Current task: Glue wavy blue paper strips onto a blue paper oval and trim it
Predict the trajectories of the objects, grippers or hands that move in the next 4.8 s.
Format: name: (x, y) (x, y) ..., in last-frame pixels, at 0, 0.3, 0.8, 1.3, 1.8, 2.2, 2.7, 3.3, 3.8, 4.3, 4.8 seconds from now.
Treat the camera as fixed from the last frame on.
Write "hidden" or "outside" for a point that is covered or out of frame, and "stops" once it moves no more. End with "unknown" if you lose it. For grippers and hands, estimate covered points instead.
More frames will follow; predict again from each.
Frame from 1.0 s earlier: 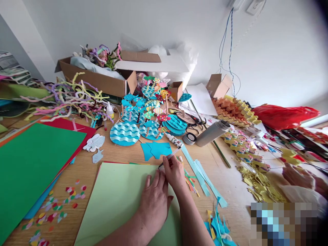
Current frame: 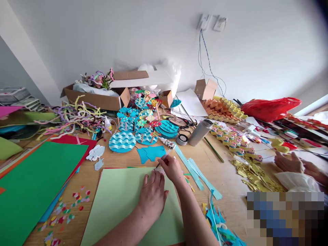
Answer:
black and white pen: (161, 162) (162, 162) (166, 158) (168, 159) stops

